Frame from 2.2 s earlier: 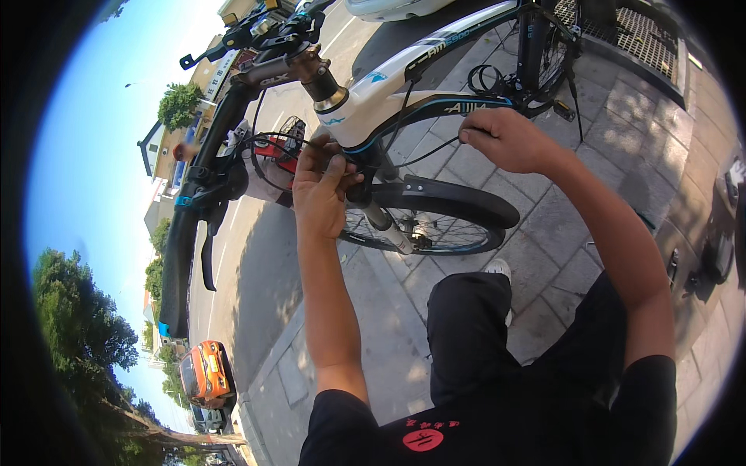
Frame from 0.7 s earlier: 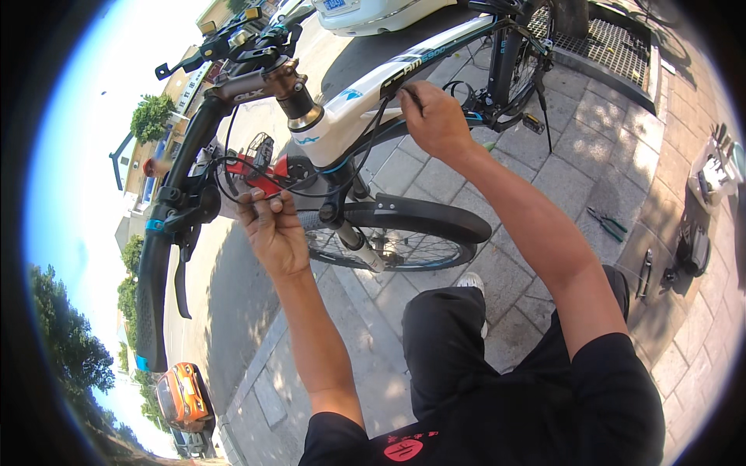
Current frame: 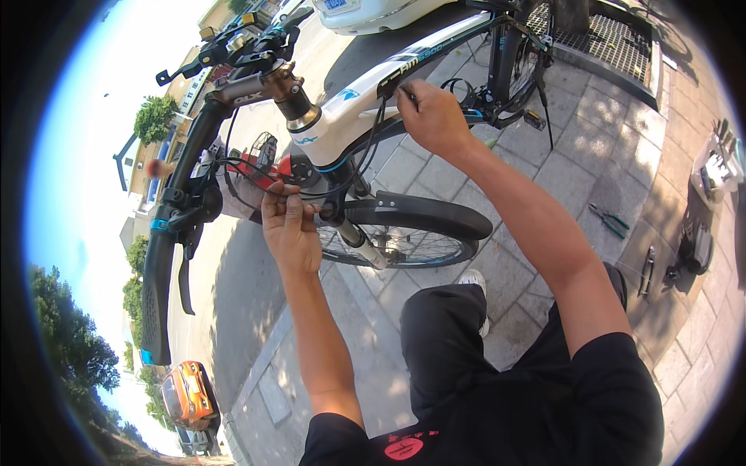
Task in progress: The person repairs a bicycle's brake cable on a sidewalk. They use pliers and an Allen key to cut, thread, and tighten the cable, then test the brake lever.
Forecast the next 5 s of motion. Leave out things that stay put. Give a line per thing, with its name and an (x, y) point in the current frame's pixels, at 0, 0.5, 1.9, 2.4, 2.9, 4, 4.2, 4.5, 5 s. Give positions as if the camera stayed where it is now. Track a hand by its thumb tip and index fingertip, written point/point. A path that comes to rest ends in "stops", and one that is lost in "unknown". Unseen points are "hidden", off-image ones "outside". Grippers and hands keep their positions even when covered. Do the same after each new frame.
black cable with steel inner wire: (353, 178) (352, 178) (362, 166) (360, 164) (361, 162) (361, 170) stops
left hand: (295, 198)/(282, 181) (383, 152)/(392, 153) (304, 192)/(300, 182) (249, 158)/(252, 159) (241, 137)/(257, 140) (277, 157)/(281, 148) (269, 140)/(276, 131) (273, 145)/(277, 135) (297, 170)/(292, 164)
right hand: (400, 95)/(403, 94) (397, 94)/(402, 96) (472, 130)/(472, 133) (474, 134)/(475, 136) (472, 135)/(474, 139) (481, 128)/(482, 131) stops

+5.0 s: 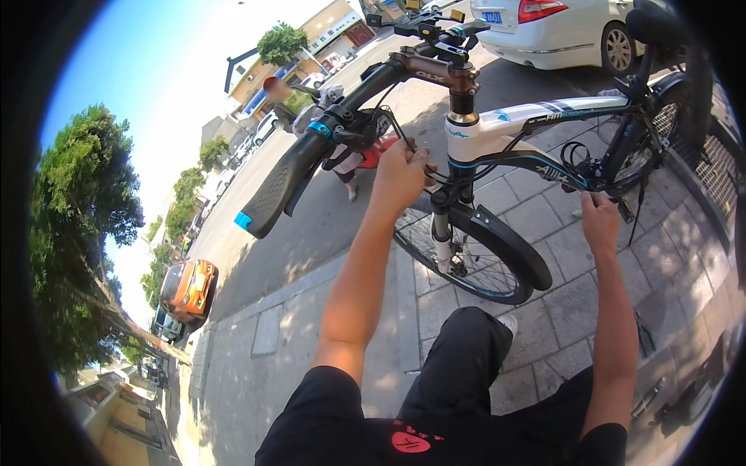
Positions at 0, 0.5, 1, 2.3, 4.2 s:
black cable with steel inner wire: (476, 178) (456, 172) (456, 169) (470, 175) (476, 176)
left hand: (423, 150)/(418, 143) (411, 162)/(407, 153) (408, 157)/(406, 146) (414, 162)/(397, 143) (371, 251)/(360, 230)
right hand: (584, 192)/(585, 195) (580, 190)/(579, 194) (576, 192)/(576, 195) (577, 200)/(576, 204) (615, 219)/(613, 224)

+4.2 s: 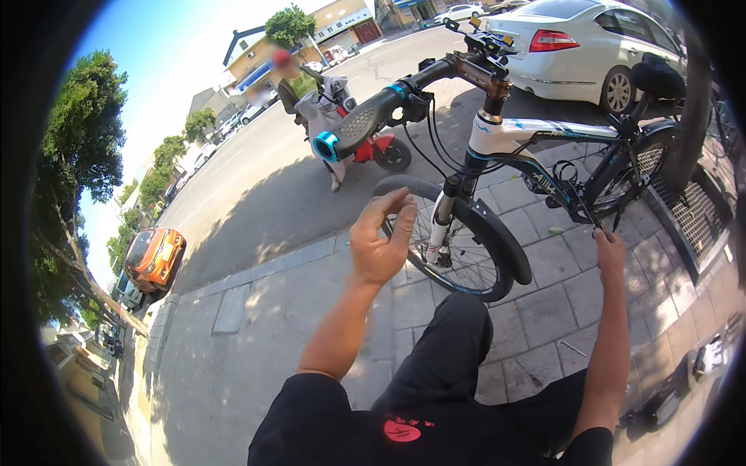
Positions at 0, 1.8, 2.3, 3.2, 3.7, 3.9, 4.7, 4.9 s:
black cable with steel inner wire: (487, 171) (438, 150) (430, 154) (428, 164) (436, 160) (429, 161) stops
white and black mountain bike: (516, 146) hidden hidden (451, 143) stops
right hand: (599, 229)/(596, 233) (577, 241)/(576, 246) (591, 240)/(590, 245) (608, 242)/(604, 253) (651, 191)/(648, 202) (629, 182)/(628, 195) (614, 169)/(615, 183) (616, 169)/(617, 183)

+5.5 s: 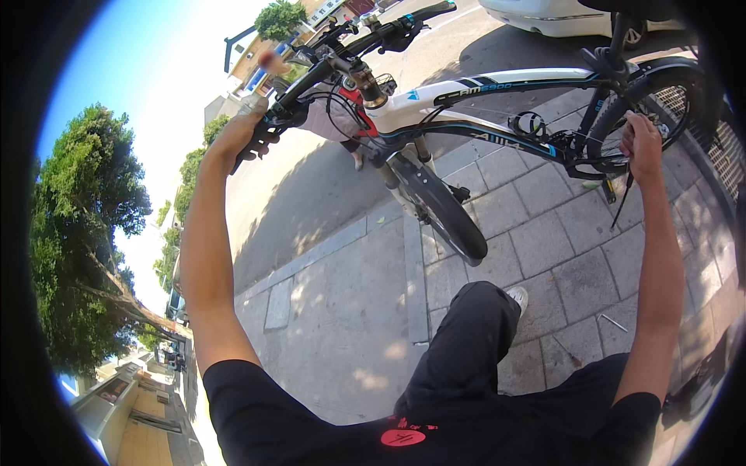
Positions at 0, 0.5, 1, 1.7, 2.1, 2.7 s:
left hand: (272, 101)/(270, 131) (270, 101)/(267, 132) (273, 101)/(269, 129) (281, 131)/(269, 131) (284, 144)/(270, 132) (270, 106)/(267, 135)

